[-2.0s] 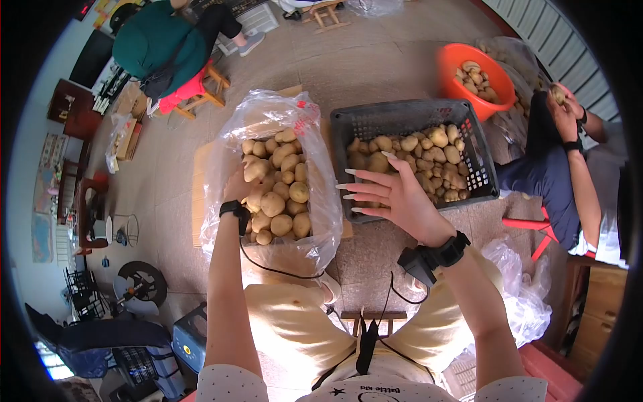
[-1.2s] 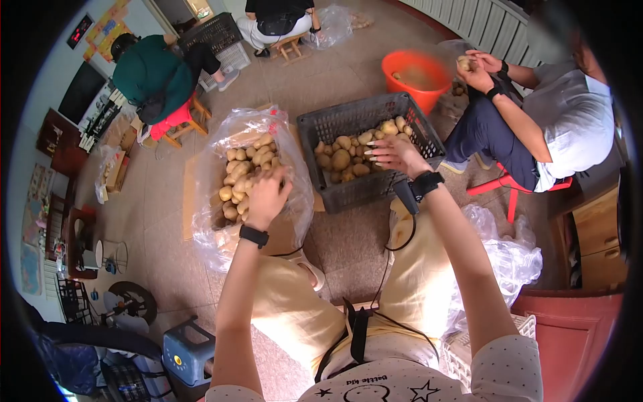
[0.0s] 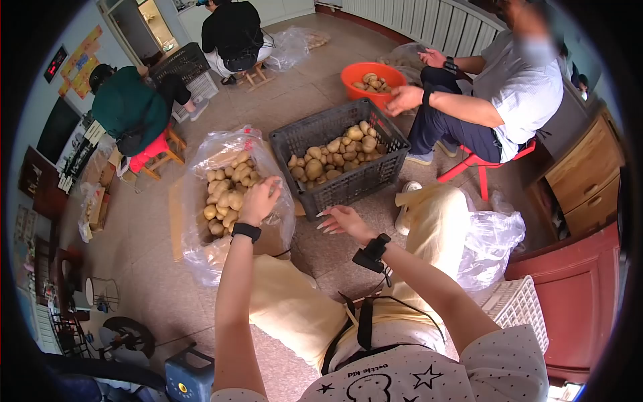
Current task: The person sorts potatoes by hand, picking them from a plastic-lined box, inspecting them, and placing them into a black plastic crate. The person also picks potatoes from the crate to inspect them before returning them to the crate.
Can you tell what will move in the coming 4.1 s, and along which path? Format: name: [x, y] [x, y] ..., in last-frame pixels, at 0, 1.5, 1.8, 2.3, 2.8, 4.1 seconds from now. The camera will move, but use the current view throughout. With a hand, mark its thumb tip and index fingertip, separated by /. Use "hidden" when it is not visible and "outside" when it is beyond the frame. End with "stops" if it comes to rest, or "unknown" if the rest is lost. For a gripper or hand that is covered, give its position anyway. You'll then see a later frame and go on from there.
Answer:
large oblong brown potato: hidden [362, 143] [359, 146] [360, 141] [336, 150] [308, 158]
left hand: [279, 187]/[277, 179] [288, 177]/[284, 163] [283, 178]/[281, 166] [280, 182]/[278, 169] [310, 163]/[302, 141] [301, 144]/[305, 156]
right hand: [330, 208]/[322, 213] [356, 143]/[368, 137] [353, 147]/[366, 138] [355, 136]/[367, 128] [342, 139]/[345, 146] [325, 151]/[323, 169]

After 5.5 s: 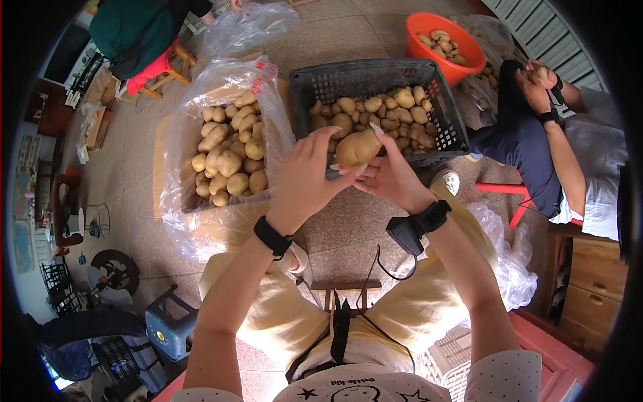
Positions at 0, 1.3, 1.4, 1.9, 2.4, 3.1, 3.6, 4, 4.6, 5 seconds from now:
large oblong brown potato: [358, 148] [192, 169] [185, 178] [198, 195] [202, 192] [197, 200] stops
left hand: [353, 164]/[339, 128] [207, 172]/[187, 172] [199, 181]/[178, 182] [205, 206]/[190, 192] [210, 199]/[196, 188] [195, 199]/[185, 195] [194, 198]/[189, 194] [232, 147]/[236, 152] [377, 241]/[357, 236] [362, 218]/[342, 211]
right hand: [383, 128]/[351, 153] [375, 141]/[341, 173] [372, 141]/[340, 174] [373, 137]/[341, 168] [376, 136]/[344, 166] [385, 133]/[351, 162] [379, 136]/[351, 162] [362, 158]/[350, 177] [415, 127]/[418, 126] [405, 117]/[411, 112]

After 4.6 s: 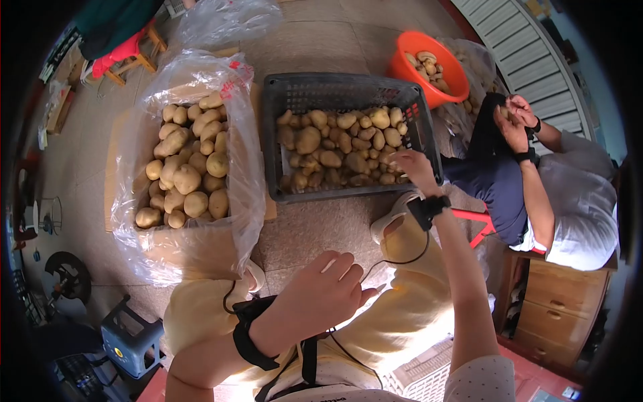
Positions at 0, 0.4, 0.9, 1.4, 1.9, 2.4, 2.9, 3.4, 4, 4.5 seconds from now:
oval tan potato: hidden hidden [380, 142] [371, 150] [348, 216] [333, 224] [326, 217] [331, 220] [345, 205] [334, 213]
left hand: [360, 295]/[340, 291] [346, 274]/[324, 264] [337, 266]/[319, 249] [330, 254]/[321, 239] [337, 257]/[339, 198] [331, 252]/[333, 207] [321, 212]/[323, 217] [320, 210]/[325, 215] [322, 215]/[313, 189] [340, 249]/[331, 195]
right hand: [394, 158]/[396, 155] [379, 140]/[385, 134] [371, 147]/[385, 133] [371, 153]/[378, 147] [363, 222]/[353, 204] [347, 223]/[337, 219] [362, 201]/[347, 220] [340, 247]/[342, 208] [355, 207]/[339, 206] [352, 203]/[325, 213]

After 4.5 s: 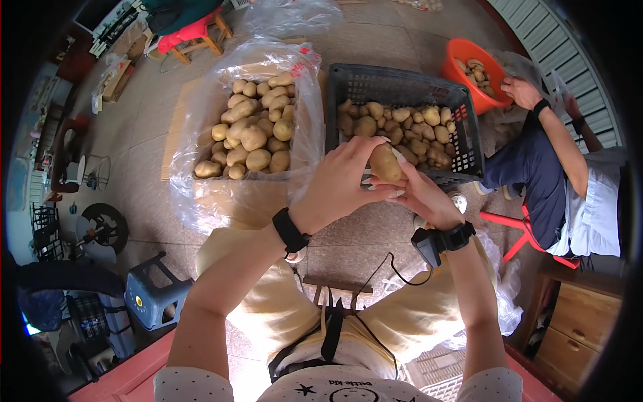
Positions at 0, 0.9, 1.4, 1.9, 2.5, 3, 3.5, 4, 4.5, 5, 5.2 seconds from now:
oval tan potato: [386, 164] [213, 145] [215, 140] stops
left hand: [388, 191]/[384, 141] [215, 141]/[199, 131] [314, 149]/[304, 152] [355, 187]/[356, 173] [354, 190]/[350, 172] [360, 196]/[358, 173] [360, 200]/[352, 181] [363, 205]/[352, 181] [348, 201]/[348, 180] [353, 197]/[349, 185] [362, 193]/[356, 181]
right hand: [402, 156]/[377, 169] [400, 158]/[369, 180] [396, 171]/[381, 177] [385, 200]/[383, 195] [383, 195]/[381, 191] [384, 191]/[382, 185] [420, 151]/[417, 152] [422, 150]/[417, 130] [410, 141]/[406, 134] [411, 137]/[414, 125] [419, 150]/[418, 143]

